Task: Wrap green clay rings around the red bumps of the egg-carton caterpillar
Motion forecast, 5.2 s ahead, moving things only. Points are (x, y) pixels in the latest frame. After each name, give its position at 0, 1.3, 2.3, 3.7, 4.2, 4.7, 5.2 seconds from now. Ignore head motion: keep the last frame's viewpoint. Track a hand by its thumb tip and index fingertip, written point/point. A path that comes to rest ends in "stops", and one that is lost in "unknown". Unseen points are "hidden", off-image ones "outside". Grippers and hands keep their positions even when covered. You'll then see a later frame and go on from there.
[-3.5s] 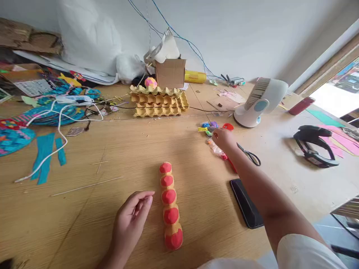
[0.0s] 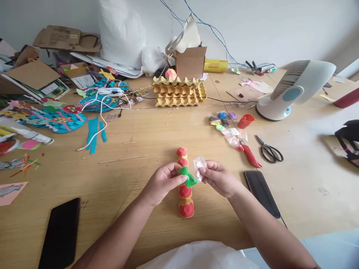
small clear bag of green clay: (192, 173) (189, 170) (191, 171) (191, 185) (192, 175) (191, 180) (187, 180)
thin blue sculpting tool: (213, 183) (201, 167) (201, 168) (204, 161) (210, 160) (205, 164) (205, 166)
left hand: (187, 175)/(186, 175) (190, 179)/(190, 177) (186, 179)/(193, 179) (180, 179)/(186, 185) (180, 174)/(175, 175) (186, 180)/(189, 180) (184, 176)/(182, 187)
right hand: (199, 169)/(201, 176) (194, 176)/(193, 181) (190, 181)/(194, 186) (194, 202)/(191, 174) (198, 183)/(195, 169) (194, 187)/(189, 174) (191, 190)/(191, 170)

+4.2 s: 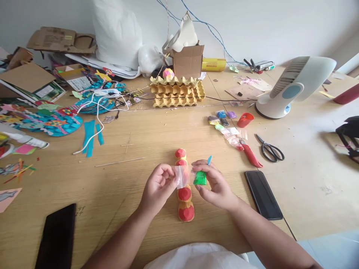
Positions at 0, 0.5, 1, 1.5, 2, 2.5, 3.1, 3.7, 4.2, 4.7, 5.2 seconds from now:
small clear bag of green clay: (191, 177) (190, 182) (186, 182) (188, 178) (189, 184) (186, 185) (187, 188) (190, 190) (190, 188) (189, 182) (193, 173)
thin blue sculpting tool: (209, 161) (204, 165) (204, 167) (206, 164) (208, 164) (207, 175) (207, 178) (203, 175) (204, 174) (205, 167) (208, 160)
left hand: (178, 176)/(173, 178) (185, 182)/(188, 181) (182, 178)/(181, 189) (185, 182)/(189, 178) (190, 185)/(192, 186) (189, 185)/(189, 190) (189, 186)/(190, 187) (188, 188)/(188, 190) (187, 186)/(187, 187) (184, 181)/(186, 180) (173, 177)/(168, 161)
right hand: (197, 185)/(193, 171) (193, 189)/(187, 176) (190, 193)/(189, 172) (194, 180)/(192, 169) (194, 178)/(195, 181) (193, 187)/(188, 179) (193, 189)/(186, 181) (188, 196)/(186, 180) (192, 190)/(188, 183) (192, 186)/(190, 179) (197, 177)/(197, 171)

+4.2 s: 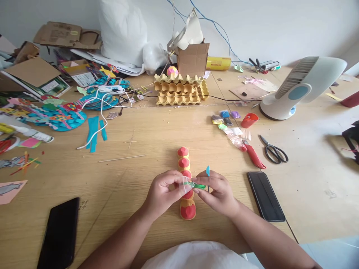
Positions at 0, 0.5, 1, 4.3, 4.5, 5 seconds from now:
small clear bag of green clay: (193, 186) (193, 180) (196, 171) (220, 170) stops
piece of green clay: hidden hidden (171, 159) (168, 157) (183, 168) (193, 184)
thin blue sculpting tool: (208, 173) (209, 167) (212, 159) (157, 220) (208, 159) (202, 169)
left hand: (190, 185)/(190, 185) (187, 179)/(189, 179) (176, 175)/(172, 159) (172, 166)/(168, 158) (180, 175)/(182, 166) (189, 191)/(197, 179)
right hand: (195, 189)/(191, 182) (195, 185)/(194, 178) (201, 176)/(201, 170) (177, 222)/(180, 224) (192, 177)/(189, 166) (193, 191)/(187, 179)

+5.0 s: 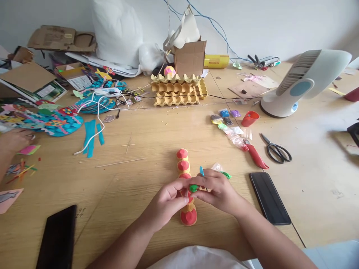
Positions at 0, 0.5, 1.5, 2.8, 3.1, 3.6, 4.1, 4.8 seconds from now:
egg-carton strip with red bumps: (186, 185) (186, 185) (186, 185) (186, 185) (186, 185) (186, 185) (186, 186) (191, 166)
piece of green clay: (193, 188) (199, 179) (191, 193) (193, 192) (193, 190) (196, 183) (198, 206) (202, 169)
thin blue sculpting tool: (202, 173) (211, 164) (195, 176) (198, 175) (200, 173) (205, 169) (197, 183) (204, 161)
left hand: (189, 196)/(197, 183) (186, 192)/(191, 173) (193, 193)/(196, 188) (193, 195)/(196, 190) (192, 191)/(195, 189) (187, 185)/(187, 179) (178, 215)/(176, 207) (186, 178)/(191, 174)
right hand: (193, 196)/(186, 184) (195, 183)/(193, 181) (194, 193)/(191, 194) (193, 192)/(194, 196) (193, 191)/(195, 197) (197, 184)/(198, 187) (197, 199)/(201, 207) (206, 165)/(203, 173)

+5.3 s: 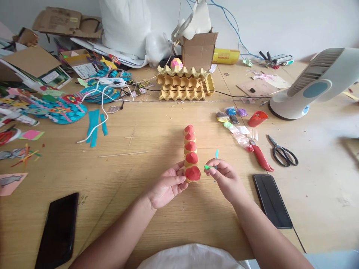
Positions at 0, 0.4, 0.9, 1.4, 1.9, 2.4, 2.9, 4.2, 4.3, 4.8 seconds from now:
piece of green clay: (207, 167) (197, 181) (194, 180) (192, 178) (196, 174) (189, 176) (194, 177) (193, 182) (194, 182) (196, 181)
thin blue sculpting tool: (217, 156) (211, 167) (207, 166) (210, 166) (210, 160) (203, 162) (207, 163) stops
left hand: (187, 178)/(190, 161) (183, 172)/(179, 161) (190, 182)/(189, 173) (188, 178)/(187, 172) (190, 181)/(183, 173) (185, 175)/(186, 163) (191, 181)/(192, 171) (192, 182)/(193, 180) stops
right hand: (208, 167)/(206, 168) (195, 182)/(194, 182) (191, 183)/(191, 181) (193, 180)/(191, 178) (199, 174)/(198, 175) (193, 176)/(193, 177) (195, 178)/(195, 177) (197, 180)/(199, 188) (197, 180)/(199, 190) (196, 181)/(195, 182)

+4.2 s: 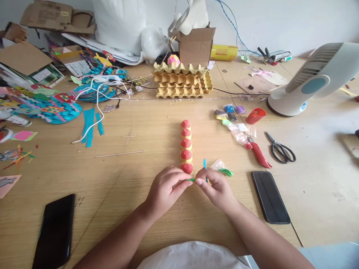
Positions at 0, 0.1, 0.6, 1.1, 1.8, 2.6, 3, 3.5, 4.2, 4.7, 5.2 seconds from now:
right hand: (195, 179)/(198, 186) (196, 179)/(198, 188) (194, 179)/(194, 180) (199, 176)/(198, 186) (194, 184)/(193, 181) (193, 186)/(194, 186) (196, 181)/(196, 185) (198, 179)/(198, 187) (195, 183)/(194, 186) (197, 179)/(197, 183) (194, 184)/(192, 184)

